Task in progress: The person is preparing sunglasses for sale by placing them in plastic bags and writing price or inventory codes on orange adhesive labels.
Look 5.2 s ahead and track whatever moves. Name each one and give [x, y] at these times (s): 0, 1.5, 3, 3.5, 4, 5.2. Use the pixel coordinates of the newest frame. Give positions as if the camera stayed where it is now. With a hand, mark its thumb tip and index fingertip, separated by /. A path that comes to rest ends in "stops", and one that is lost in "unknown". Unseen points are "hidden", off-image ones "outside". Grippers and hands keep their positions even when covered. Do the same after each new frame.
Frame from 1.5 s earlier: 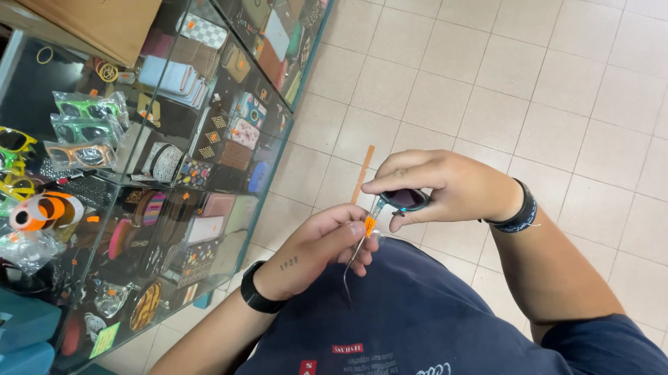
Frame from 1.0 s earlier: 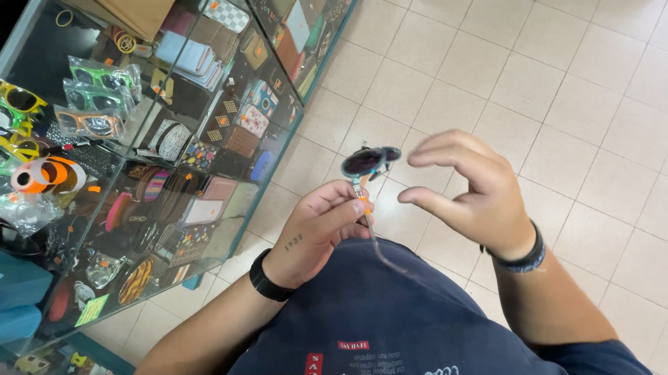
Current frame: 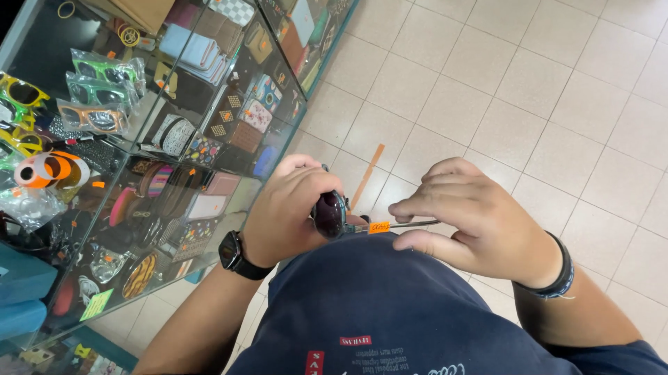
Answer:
dark sunglasses with teal frame: [330, 211] [344, 235] [355, 231] [343, 228] [310, 228] [53, 176]
left hand: [365, 227]/[337, 199] [373, 239]/[349, 217] [387, 241]/[354, 224] [377, 258]/[349, 214] [346, 258]/[318, 214] [14, 172]/[58, 171]
right hand: [397, 247]/[398, 218] [386, 249]/[395, 259] [395, 257]/[387, 243] [388, 221]/[380, 255] [341, 237]/[349, 245] [70, 196]/[58, 155]

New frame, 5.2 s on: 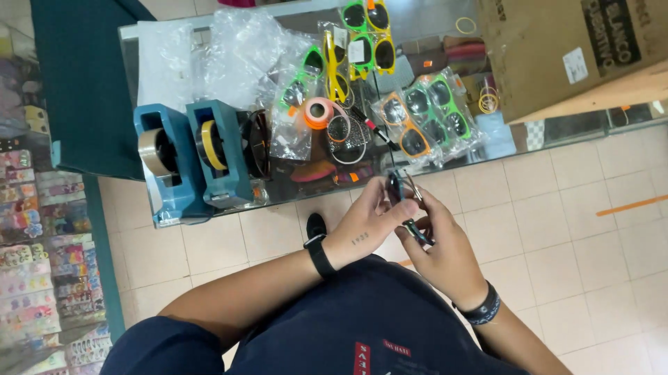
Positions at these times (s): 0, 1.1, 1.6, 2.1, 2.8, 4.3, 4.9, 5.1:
dark sunglasses with teal frame: [407, 206] [443, 104] [426, 91] [416, 109] [426, 114] [428, 126] [411, 135] [407, 140]
clear plastic bag: [290, 133] [323, 93] [351, 116] [335, 156] [351, 139] [365, 154] [362, 170] [361, 175]
left hand: [416, 201]/[402, 193] [342, 62]/[320, 55] [372, 119]/[366, 66] [361, 137]/[366, 85] [368, 142]/[371, 92] [381, 166]/[391, 102] [376, 180]/[383, 115] [381, 184]/[386, 116]
right hand: [398, 231]/[418, 186] [449, 125]/[433, 88] [436, 106]/[407, 70] [434, 127]/[395, 89] [446, 134]/[403, 101] [449, 130]/[405, 121] [430, 141]/[389, 129] [421, 138]/[391, 140]

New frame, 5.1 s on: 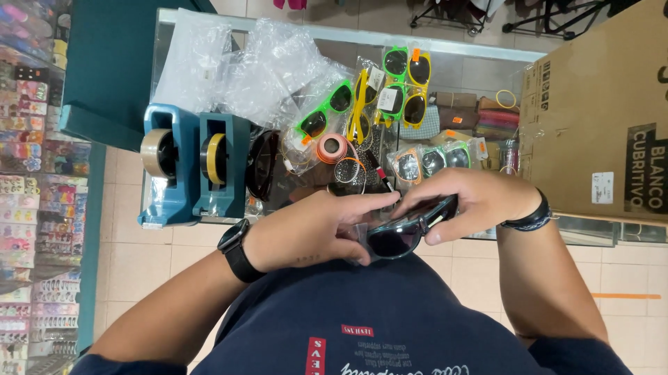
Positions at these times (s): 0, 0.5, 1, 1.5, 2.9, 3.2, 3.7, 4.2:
dark sunglasses with teal frame: [411, 228] [412, 232] [411, 229] [407, 230] [404, 243] [405, 238] [393, 229] [341, 265]
clear plastic bag: [357, 240] [355, 239] [354, 246] [359, 244] [358, 246] [357, 248] [341, 241] [281, 246]
left hand: [372, 263]/[398, 191] [368, 259]/[397, 182] [364, 243]/[363, 233] [363, 219]/[363, 230] [348, 247]/[347, 244] [355, 246]/[351, 244] [329, 247]/[334, 249] [294, 229]/[297, 231]
right hand: [425, 233]/[396, 220] [420, 247]/[393, 220] [429, 245]/[397, 217] [427, 243]/[392, 217] [417, 261]/[387, 226] [424, 256]/[388, 219] [419, 242]/[381, 206] [354, 287]/[318, 237]

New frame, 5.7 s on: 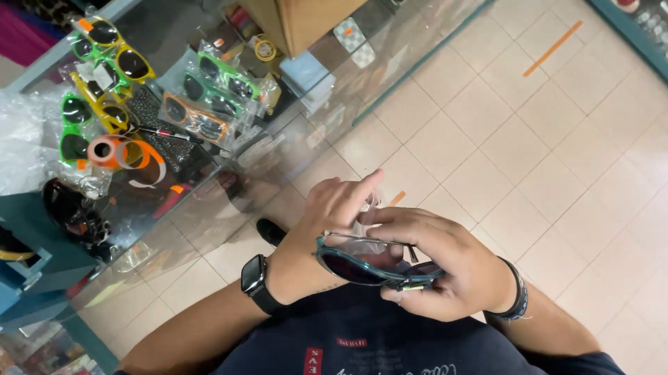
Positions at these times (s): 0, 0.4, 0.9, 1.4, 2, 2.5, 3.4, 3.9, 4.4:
dark sunglasses with teal frame: [376, 265] [424, 268] [400, 220] [367, 222] [376, 218] [365, 217] [352, 249] [411, 239] [469, 239]
clear plastic bag: [365, 214] [406, 220] [349, 207] [317, 201] [343, 207] [345, 211] [354, 144] [424, 192] [488, 188]
left hand: [402, 258]/[387, 177] [416, 249]/[415, 202] [374, 217]/[380, 194] [316, 200]/[341, 170] [341, 213]/[364, 174] [346, 230]/[376, 171] [353, 269]/[396, 209] [407, 251]/[413, 219] [471, 219]/[472, 217]
right hand: [388, 297]/[373, 232] [435, 301]/[424, 236] [412, 256]/[393, 224] [372, 248]/[361, 223] [373, 228]/[369, 239] [354, 230]/[365, 237] [349, 218]/[347, 190] [418, 229]/[419, 218] [474, 219]/[471, 212]

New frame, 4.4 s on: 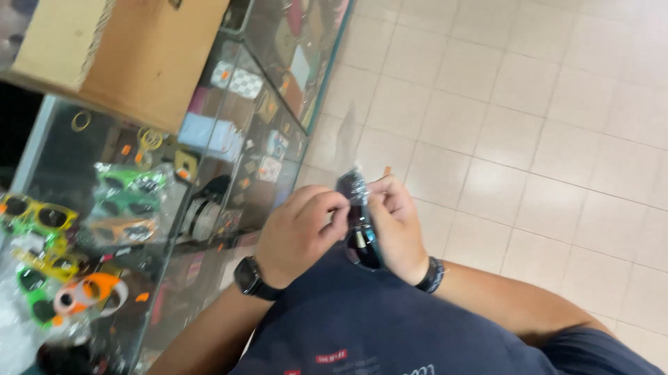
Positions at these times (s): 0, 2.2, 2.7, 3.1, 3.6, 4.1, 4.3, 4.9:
dark sunglasses with teal frame: [360, 221] hidden outside outside outside outside outside [650, 321]
clear plastic bag: [352, 167] hidden outside outside outside outside outside [648, 317]
left hand: [345, 205]/[343, 204] outside outside outside outside outside outside [660, 316]/[635, 310]

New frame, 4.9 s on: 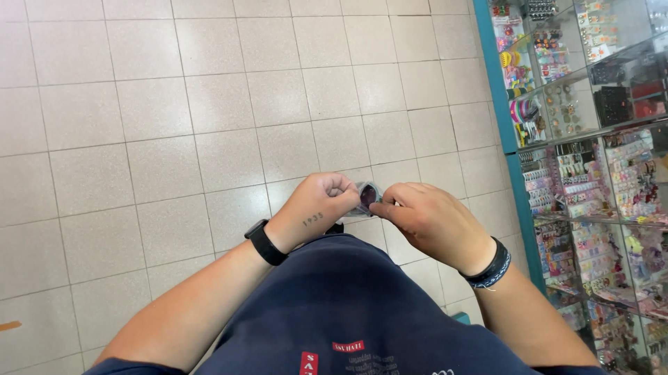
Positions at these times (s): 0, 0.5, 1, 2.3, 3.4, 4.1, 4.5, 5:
dark sunglasses with teal frame: [365, 198] [452, 179] [503, 182] [529, 328] outside outside outside outside
clear plastic bag: [363, 200] [461, 174] [509, 184] [530, 333] outside outside outside outside
left hand: [358, 194]/[358, 203] [472, 215]/[458, 153] [489, 190]/[492, 174] [535, 318]/[513, 316] outside outside outside outside
right hand: [387, 210]/[380, 210] [496, 184]/[480, 184] [534, 204]/[533, 196] outside outside outside outside outside

